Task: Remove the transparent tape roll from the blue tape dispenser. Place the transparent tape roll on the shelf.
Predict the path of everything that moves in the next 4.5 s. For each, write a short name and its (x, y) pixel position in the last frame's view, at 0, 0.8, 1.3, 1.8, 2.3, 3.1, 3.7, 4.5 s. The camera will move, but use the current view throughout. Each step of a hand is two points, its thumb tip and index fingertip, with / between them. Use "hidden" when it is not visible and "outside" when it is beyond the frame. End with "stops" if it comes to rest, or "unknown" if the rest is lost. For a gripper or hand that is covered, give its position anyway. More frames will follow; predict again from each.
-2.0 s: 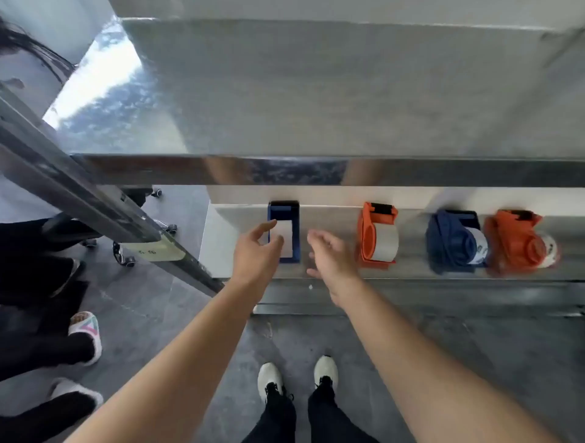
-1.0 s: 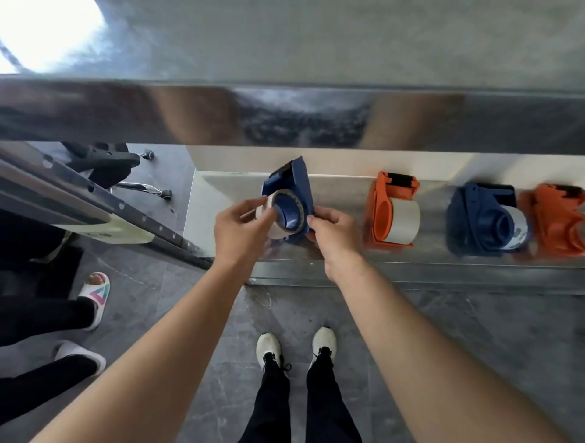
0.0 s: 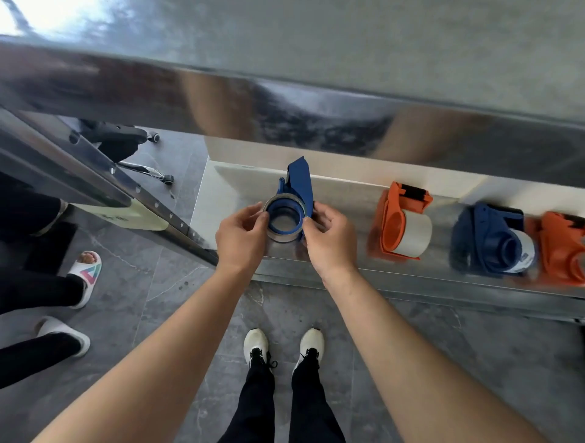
thin transparent tape roll: (284, 218) (281, 220) (280, 220) (294, 208) (346, 209) outside outside outside
left hand: (267, 212)/(262, 205) (262, 210)/(254, 204) (263, 206)/(269, 207) (264, 210)/(272, 203) (310, 203)/(318, 195) outside outside outside
right hand: (306, 218)/(307, 201) (322, 207)/(331, 189) (291, 220)/(299, 216) (300, 205)/(310, 200) (378, 195)/(377, 180) outside outside outside

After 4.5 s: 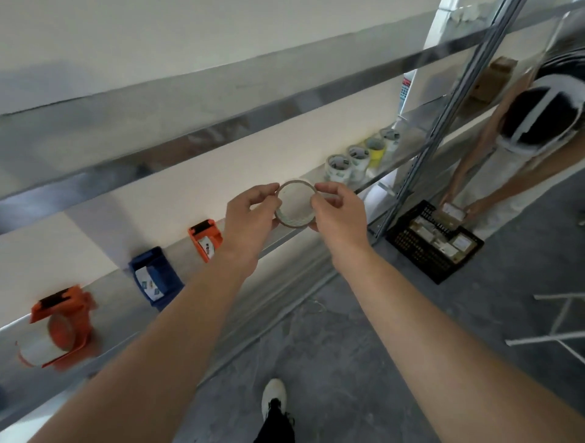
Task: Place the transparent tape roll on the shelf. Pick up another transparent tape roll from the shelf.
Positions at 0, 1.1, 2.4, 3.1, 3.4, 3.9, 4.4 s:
thin transparent tape roll: (295, 204) (323, 182) (314, 184) stops
thick transparent tape roll with printed core: (338, 168) (338, 168) (338, 168) (338, 167) (335, 172) (331, 162) (334, 148)
left hand: (275, 201)/(281, 189) (317, 173)/(318, 169) (307, 168)/(315, 168) (333, 147)/(341, 147) (334, 151)/(340, 155) (332, 145)/(336, 148) (342, 125)/(341, 127)
right hand: (313, 197)/(313, 187) (342, 171)/(336, 167) (330, 170)/(324, 177) (356, 156)/(353, 155) (351, 159)/(350, 159) (352, 140)/(348, 145) (352, 134)/(360, 132)

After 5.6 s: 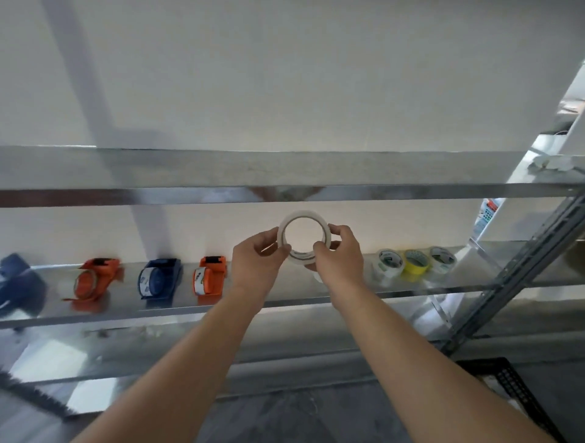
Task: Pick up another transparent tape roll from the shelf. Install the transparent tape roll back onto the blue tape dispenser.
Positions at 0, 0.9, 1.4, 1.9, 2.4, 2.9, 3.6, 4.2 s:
thick transparent tape roll with printed core: (303, 236) (148, 263) (16, 298) outside outside outside outside outside
left hand: (287, 245)/(282, 229) (125, 275)/(114, 255) outside outside outside outside outside outside
right hand: (319, 244)/(325, 226) (164, 246)/(161, 224) (34, 281)/(42, 263) outside outside outside outside outside

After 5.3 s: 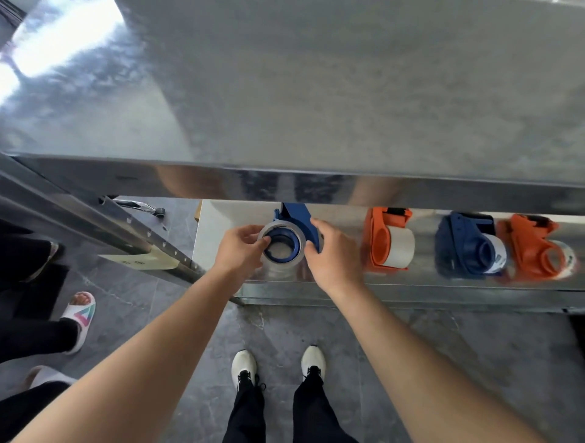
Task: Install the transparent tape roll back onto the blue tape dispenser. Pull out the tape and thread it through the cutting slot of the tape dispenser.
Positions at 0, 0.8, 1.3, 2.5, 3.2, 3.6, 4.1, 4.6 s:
blue tape dispenser: (292, 232) (298, 224) (298, 230) (294, 238) (293, 241) (293, 241) (288, 248) (287, 248)
thick transparent tape roll with printed core: (281, 245) (287, 243) (287, 244) (292, 256) (292, 260) (292, 262) (284, 269) (283, 270)
left hand: (268, 236)/(268, 229) (260, 234)/(267, 234) (273, 229)/(271, 236) (290, 238)/(283, 249) (293, 261)/(293, 258) (285, 278)/(288, 262) (283, 262)/(283, 265) (279, 276)/(279, 265)
right hand: (310, 239)/(314, 214) (315, 255)/(310, 237) (312, 262)/(307, 253) (297, 224)/(303, 228) (298, 227)/(308, 238) (302, 231)/(305, 231) (301, 238)/(305, 237) (299, 240)/(302, 242)

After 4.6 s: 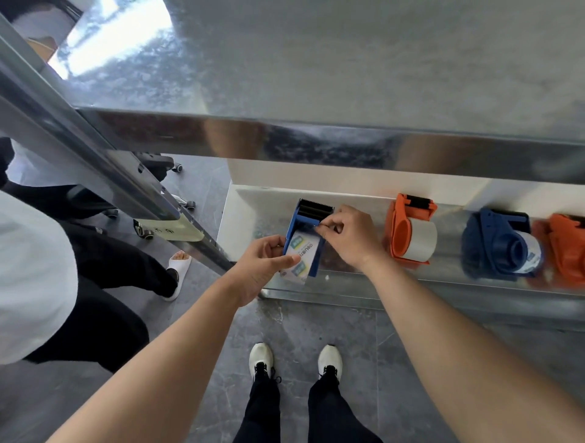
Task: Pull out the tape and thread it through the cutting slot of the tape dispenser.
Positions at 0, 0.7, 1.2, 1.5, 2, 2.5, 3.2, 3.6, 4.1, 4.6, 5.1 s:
left hand: (297, 259)/(297, 250) (303, 243)/(302, 248) (299, 260)/(300, 250) (301, 268)/(302, 255) (299, 277)/(300, 258) (304, 245)/(299, 247) (302, 260)/(298, 250) (297, 266)/(294, 248) stops
right hand: (318, 227)/(321, 229) (319, 230)/(324, 235) (331, 240)/(338, 244) (331, 230)/(338, 237) (331, 217)/(335, 228) (321, 204)/(323, 212) (314, 206)/(315, 205) (310, 200)/(309, 199) (316, 213)/(324, 213) (311, 210)/(317, 207) (319, 228)/(322, 219)

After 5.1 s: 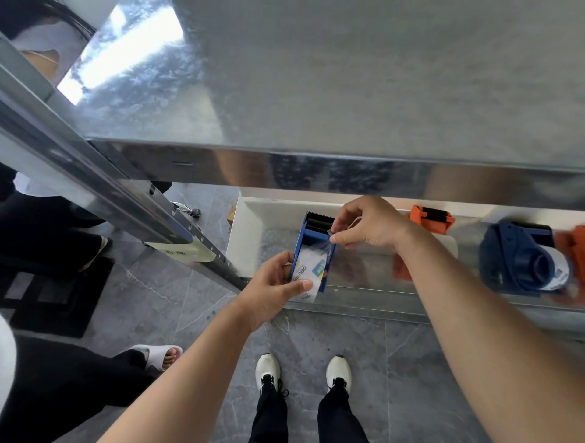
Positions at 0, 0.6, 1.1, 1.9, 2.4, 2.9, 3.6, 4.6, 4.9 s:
thick transparent tape roll with printed core: (309, 272) (310, 273) (307, 273) (302, 269) (297, 268) (298, 272) (300, 277) (297, 271) (294, 269)
left hand: (310, 286)/(309, 266) (312, 284)/(311, 265) (311, 285)/(308, 265) (308, 270)/(304, 262) (308, 254)/(305, 260) (308, 251)/(302, 259) (310, 273)/(308, 268) (305, 268)/(304, 257) (299, 265)/(300, 256)
right hand: (333, 244)/(336, 234) (329, 230)/(335, 227) (315, 220)/(322, 220) (319, 218)/(325, 222) (314, 217)/(321, 220) (324, 226)/(331, 227) (340, 211)/(335, 222) (321, 220)/(324, 218) (322, 224)/(326, 217)

